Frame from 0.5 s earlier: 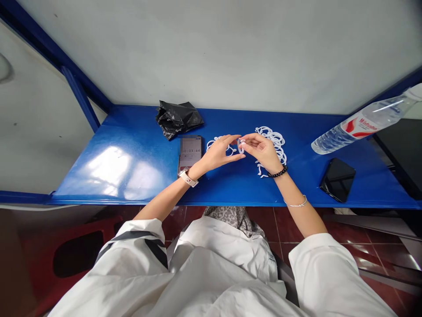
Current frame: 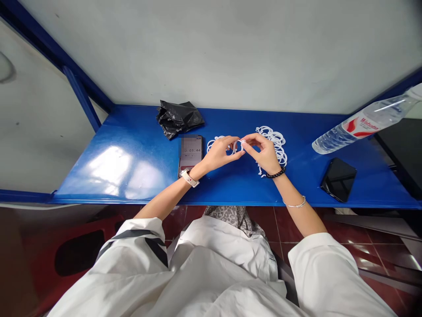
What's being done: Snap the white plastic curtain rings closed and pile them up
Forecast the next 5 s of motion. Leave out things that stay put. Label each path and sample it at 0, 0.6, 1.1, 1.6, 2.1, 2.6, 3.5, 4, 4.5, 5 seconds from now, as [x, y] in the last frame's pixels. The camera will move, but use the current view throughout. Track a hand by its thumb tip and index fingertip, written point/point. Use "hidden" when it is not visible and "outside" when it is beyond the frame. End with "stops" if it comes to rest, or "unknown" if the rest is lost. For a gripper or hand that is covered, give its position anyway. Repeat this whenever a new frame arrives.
white plastic curtain ring: [239, 146] [240, 148] [242, 153] [242, 154] [242, 152] [225, 142] hidden hidden hidden hidden
white plastic curtain ring: hidden hidden hidden hidden hidden hidden [253, 145] [242, 147] stops
left hand: [244, 151]/[242, 144] [248, 153]/[244, 143] [253, 157]/[242, 152] [254, 159]/[240, 155] [253, 156]/[241, 152] [228, 146]/[227, 139] [234, 147]/[234, 136] [251, 153]/[245, 151] [249, 156]/[247, 146] [248, 156]/[247, 144]
right hand: [241, 143]/[241, 143] [245, 140]/[244, 142] [245, 141]/[246, 144] [245, 143]/[249, 147] [244, 141]/[247, 144] [257, 135]/[255, 137] [252, 147]/[252, 151] [242, 148]/[243, 151] [243, 143]/[244, 143] [243, 144]/[241, 143]

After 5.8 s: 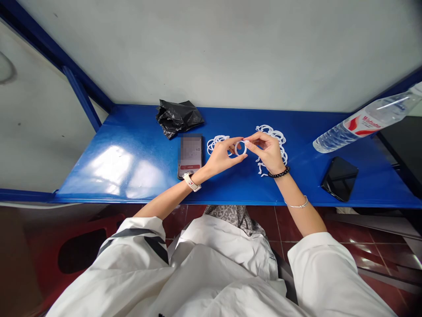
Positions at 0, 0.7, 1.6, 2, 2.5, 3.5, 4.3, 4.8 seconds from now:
white plastic curtain ring: [240, 148] [240, 148] [223, 138] hidden hidden hidden hidden hidden
white plastic curtain ring: hidden hidden hidden hidden [264, 136] [241, 148] stops
left hand: [246, 154]/[245, 140] [247, 154]/[246, 141] [226, 142]/[223, 130] [227, 141]/[224, 129] [235, 142]/[236, 134] [245, 146]/[245, 147] [242, 144]/[243, 144] [240, 144]/[244, 141]
right hand: [244, 142]/[244, 143] [244, 141]/[244, 142] [270, 135]/[265, 133] [263, 141]/[260, 133] [261, 138]/[258, 139] [240, 148]/[240, 149] [237, 154]/[237, 141] [236, 153]/[237, 141]

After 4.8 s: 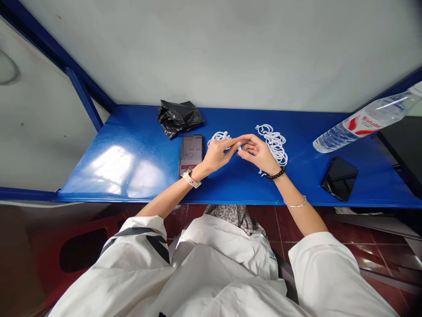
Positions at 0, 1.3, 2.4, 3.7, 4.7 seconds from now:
white plastic curtain ring: [239, 148] [251, 145] hidden [251, 147] [251, 147]
left hand: [241, 143]/[244, 141] [254, 178]/[263, 174] [241, 138]/[238, 137] [244, 143]/[240, 147] [242, 141]/[239, 146]
right hand: [236, 152]/[237, 141] [248, 144]/[248, 137] [243, 145]/[242, 151] [235, 153]/[235, 141] [236, 151]/[234, 143]

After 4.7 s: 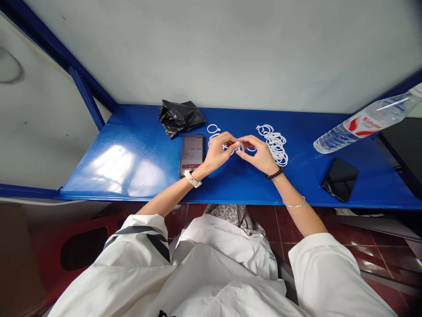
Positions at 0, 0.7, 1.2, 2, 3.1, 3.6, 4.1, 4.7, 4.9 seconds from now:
white plastic curtain ring: [251, 147] [252, 146] [239, 145] [238, 144] hidden hidden hidden hidden hidden
white plastic curtain ring: [240, 147] [218, 137] [215, 135] [218, 137] hidden hidden hidden hidden hidden
white plastic curtain ring: hidden hidden hidden [256, 139] [237, 144] [240, 145] [241, 147] [242, 148] [244, 145]
left hand: [243, 141]/[239, 146] [221, 134]/[225, 134] [218, 133]/[222, 134] [221, 136]/[226, 136] [238, 145]/[230, 148] [238, 143]/[229, 150] [240, 145]/[230, 153] [241, 146]/[228, 154] [234, 147]/[225, 150]
right hand: [236, 151]/[235, 143] [248, 147]/[249, 138] [241, 149]/[238, 140] [253, 142]/[250, 141] [239, 148]/[240, 151] [236, 150]/[233, 136] [236, 152]/[232, 142] [235, 153]/[234, 143] [237, 148]/[237, 138]

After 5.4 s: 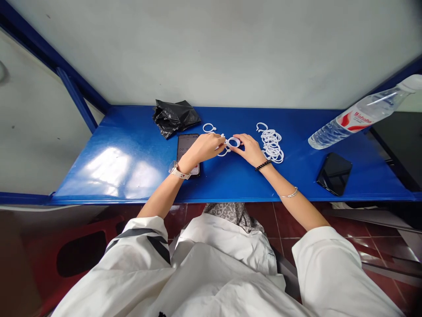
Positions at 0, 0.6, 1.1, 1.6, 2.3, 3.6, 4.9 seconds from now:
white plastic curtain ring: [262, 127] [257, 131] [238, 141] [234, 146] [230, 145] [230, 148] hidden
left hand: [225, 144]/[218, 150] [222, 143]/[217, 149] [242, 157]/[241, 136] [246, 154]/[231, 149] [242, 149]/[223, 150] [238, 151]/[222, 150] [223, 141]/[211, 132]
right hand: [228, 147]/[229, 137] [253, 135]/[251, 132] [242, 141]/[241, 143] [240, 142]/[240, 136] [237, 144]/[237, 144] [236, 146]/[239, 149] [254, 154]/[251, 156]

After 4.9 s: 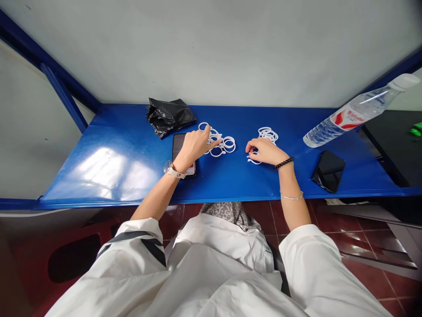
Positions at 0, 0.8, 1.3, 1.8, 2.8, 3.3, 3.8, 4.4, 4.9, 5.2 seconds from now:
white plastic curtain ring: [254, 158] [243, 157] [238, 146] [234, 149] [229, 145] [229, 145] [228, 145] [229, 146] [230, 148] [227, 144]
left hand: [219, 140]/[207, 131] [220, 139]/[209, 131] [242, 156]/[241, 144] [241, 159]/[238, 146] [235, 151]/[234, 140] [234, 149]/[236, 140] [239, 151]/[236, 138] [242, 157]/[233, 143] [240, 156]/[226, 150] [234, 150]/[226, 142]
right hand: [250, 153]/[248, 154] [242, 151]/[243, 153] [239, 142]/[240, 144] [238, 146]/[237, 147] [238, 145]/[239, 147] [236, 148]/[238, 151] [233, 147]/[233, 150] stops

